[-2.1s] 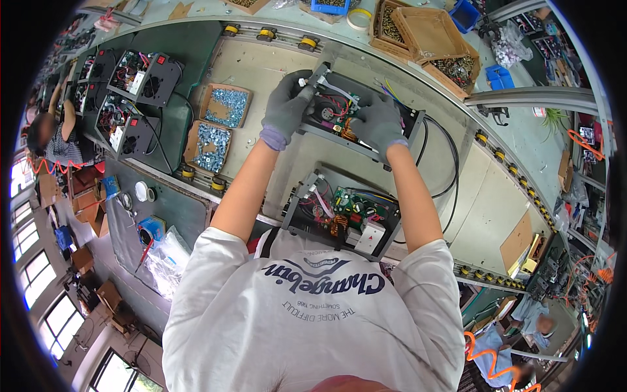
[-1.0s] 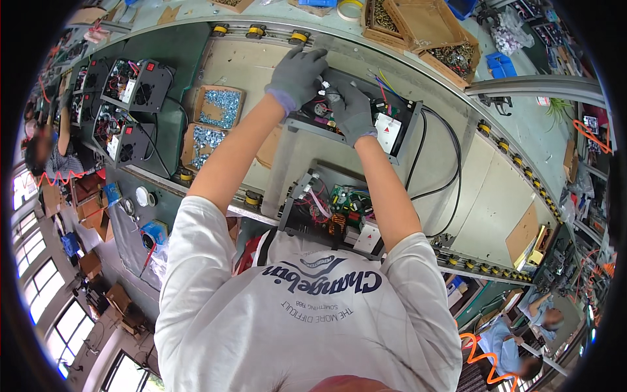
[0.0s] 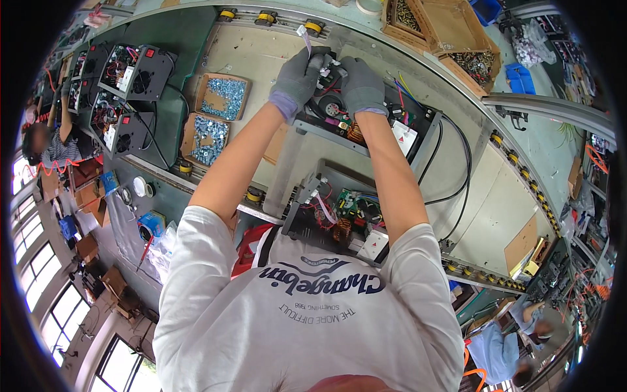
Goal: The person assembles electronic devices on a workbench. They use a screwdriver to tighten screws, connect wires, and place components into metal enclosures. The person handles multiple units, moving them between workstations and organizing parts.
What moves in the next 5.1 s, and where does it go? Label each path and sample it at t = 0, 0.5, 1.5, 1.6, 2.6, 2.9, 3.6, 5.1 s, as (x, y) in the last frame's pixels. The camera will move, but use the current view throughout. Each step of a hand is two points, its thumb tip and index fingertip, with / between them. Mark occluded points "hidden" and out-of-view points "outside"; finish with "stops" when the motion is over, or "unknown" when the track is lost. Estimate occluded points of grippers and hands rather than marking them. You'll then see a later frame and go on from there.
white ribbon cable: (307, 42) (295, 54) (294, 59) (293, 59) (294, 61) (293, 60) (360, 88) hidden
left hand: (321, 56)/(324, 50) (313, 50)/(324, 47) (302, 53)/(320, 51) (302, 53)/(320, 51) (302, 53)/(318, 51) (301, 54)/(318, 53) (354, 98)/(360, 81) (341, 106)/(335, 104)
right hand: (348, 76)/(343, 64) (347, 75)/(343, 68) (329, 95)/(325, 87) (329, 93)/(326, 85) (327, 91)/(334, 89) (323, 88)/(328, 86) (373, 90)/(375, 82) (394, 104)/(390, 98)

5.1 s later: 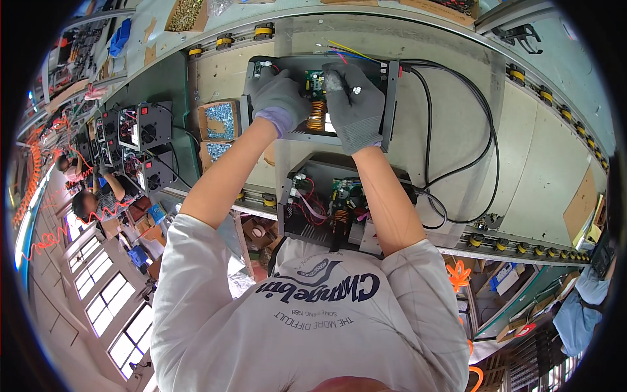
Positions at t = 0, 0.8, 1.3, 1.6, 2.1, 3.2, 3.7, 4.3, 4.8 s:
open dark metal welder chassis with power cord: (323, 100) (321, 101) (322, 101) (319, 97) (301, 101) (338, 89) (339, 95) (377, 100) (377, 100)
open dark metal welder chassis: (338, 206) (338, 206) (338, 206) (338, 206) (338, 206) (338, 206) (338, 206) (362, 210) (447, 212)
white ribbon cable: hidden hidden hidden hidden (255, 83) (322, 87) stops
clear conveyor pallet: (338, 150) (338, 150) (338, 150) (338, 150) (338, 150) (338, 150) (338, 150) (373, 154) (465, 164)
left hand: (302, 98)/(300, 97) (304, 101)/(295, 100) (299, 93)/(294, 88) (301, 77)/(298, 69) (248, 108)/(246, 96) (271, 100)/(260, 74) (278, 100)/(266, 71) (312, 174)/(312, 173) (330, 155)/(317, 148)
right hand: (330, 77)/(328, 72) (332, 78)/(329, 73) (331, 76)/(331, 71) (312, 70)/(313, 63) (265, 109)/(259, 93) (289, 60)/(286, 52) (292, 50)/(275, 47) (430, 199)/(459, 187) (504, 222)/(525, 204)

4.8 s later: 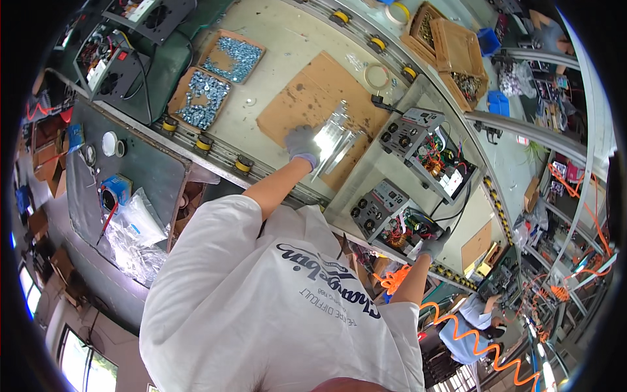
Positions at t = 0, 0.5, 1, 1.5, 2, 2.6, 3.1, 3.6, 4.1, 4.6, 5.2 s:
open dark metal welder chassis: (397, 220) (398, 222) (378, 208) (364, 196) (359, 193) (359, 193) (356, 190) (358, 193) (356, 193) (371, 211) (371, 211)
clear conveyor pallet: (412, 190) (414, 191) (400, 179) (386, 165) (382, 160) stops
thin shiny strip: (328, 127) (315, 120) (322, 140) (296, 122) (255, 130) stops
thin shiny strip: (335, 134) (335, 134) (330, 138) (287, 131) (242, 110) (202, 94) (207, 100) (201, 98) (235, 126) (355, 225) (381, 258)
small silver nut: hidden hidden hidden hidden hidden hidden hidden hidden (199, 99) (345, 201) (361, 210)
left hand: (317, 144)/(307, 133) (307, 136)/(302, 132) (334, 165)/(329, 157) (285, 138)/(281, 130) (232, 119)/(229, 114) (211, 97)/(206, 93) (211, 104)/(209, 96) (204, 103)/(200, 100) (199, 99)/(194, 97) (339, 204)/(347, 188) (339, 213)/(349, 203)
right hand: (432, 237)/(449, 227) (434, 236)/(449, 229) (420, 225)/(437, 219) (413, 210)/(427, 206) (409, 209)/(424, 204) (408, 209)/(424, 204) (404, 208)/(423, 203) (407, 204)/(421, 203) (412, 205)/(418, 202) (349, 217)/(359, 205) (357, 217)/(363, 209)

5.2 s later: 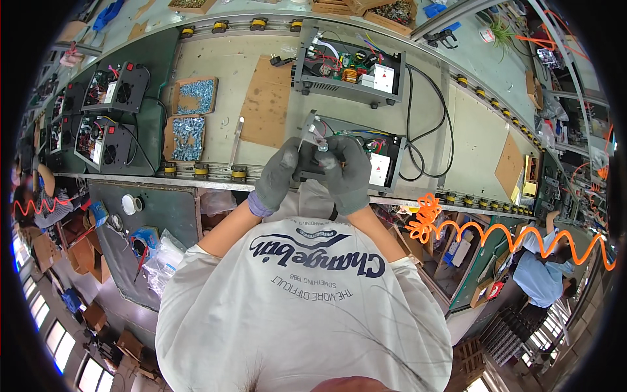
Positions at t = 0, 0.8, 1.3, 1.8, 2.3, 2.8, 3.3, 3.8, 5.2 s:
left hand: (291, 150)/(314, 148) (304, 174)/(284, 143) (303, 188)/(285, 143) (305, 189)/(286, 145) (306, 188)/(288, 144) (307, 187)/(287, 144) (308, 186)/(289, 143) (305, 188)/(290, 144) (199, 139)/(189, 139)
right hand: (319, 152)/(328, 146) (322, 151)/(325, 147) (302, 166)/(302, 161) (299, 169)/(297, 163) (299, 165)/(301, 162) (298, 166)/(298, 162) (303, 162)/(307, 162) (306, 166)/(306, 165) (307, 165)/(311, 161)

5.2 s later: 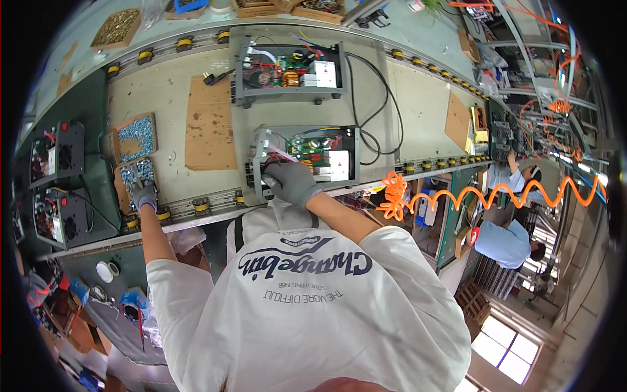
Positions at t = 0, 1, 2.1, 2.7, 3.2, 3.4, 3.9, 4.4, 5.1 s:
thin shiny strip: hidden hidden hidden (178, 147) (208, 100) (193, 108) (223, 131) (247, 150) (261, 141)
small silver nut: (140, 182) (263, 158) (275, 137) (300, 134) (286, 135) (280, 135) (262, 137) (273, 148) (287, 129)
left hand: (149, 181)/(139, 184) (256, 163)/(269, 169) (260, 168)/(279, 153) (192, 147)/(192, 145) (219, 108)/(212, 105) (208, 109)/(206, 109) (252, 138)/(261, 138) (262, 144)/(274, 139) (252, 148)/(274, 140)
right hand: (268, 180)/(271, 175) (286, 176)/(270, 164) (288, 145)/(282, 139) (298, 130)/(291, 127) (303, 134)/(298, 133) (301, 129)/(296, 128) (266, 136)/(262, 120) (286, 146)/(280, 128) (290, 138)/(293, 130)

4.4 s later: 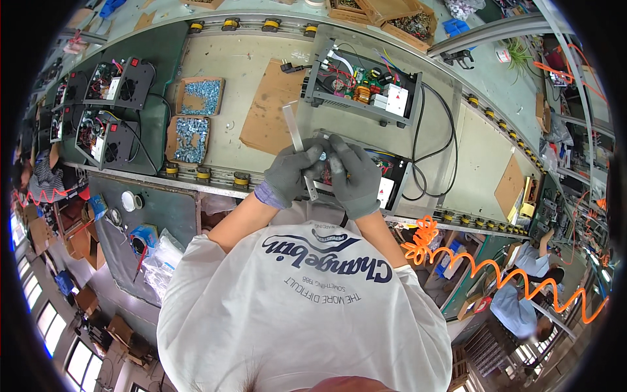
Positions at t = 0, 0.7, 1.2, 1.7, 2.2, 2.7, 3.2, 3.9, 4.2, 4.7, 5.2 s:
thin shiny strip: (299, 149) (312, 146) (326, 144) hidden hidden hidden hidden hidden hidden hidden hidden
small silver nut: (323, 155) (342, 143) (344, 136) hidden hidden hidden hidden hidden hidden hidden hidden
left hand: (315, 148)/(328, 146) (303, 149)/(327, 147) (324, 164)/(334, 155) (322, 110)/(293, 79) (321, 111)/(295, 78) (323, 112)/(293, 80) (322, 113)/(294, 80) (325, 114)/(295, 81) (319, 116)/(296, 82) (271, 103)/(253, 98) (249, 97)/(241, 105)
right hand: (336, 158)/(335, 139) (342, 152)/(347, 145) (346, 142)/(335, 140) (325, 82)/(326, 77) (315, 92)/(320, 88) (313, 93)/(317, 90) (316, 89)/(320, 85) (316, 92)/(318, 87) (317, 92)/(318, 88) (322, 88)/(325, 87) (325, 87)/(329, 87)

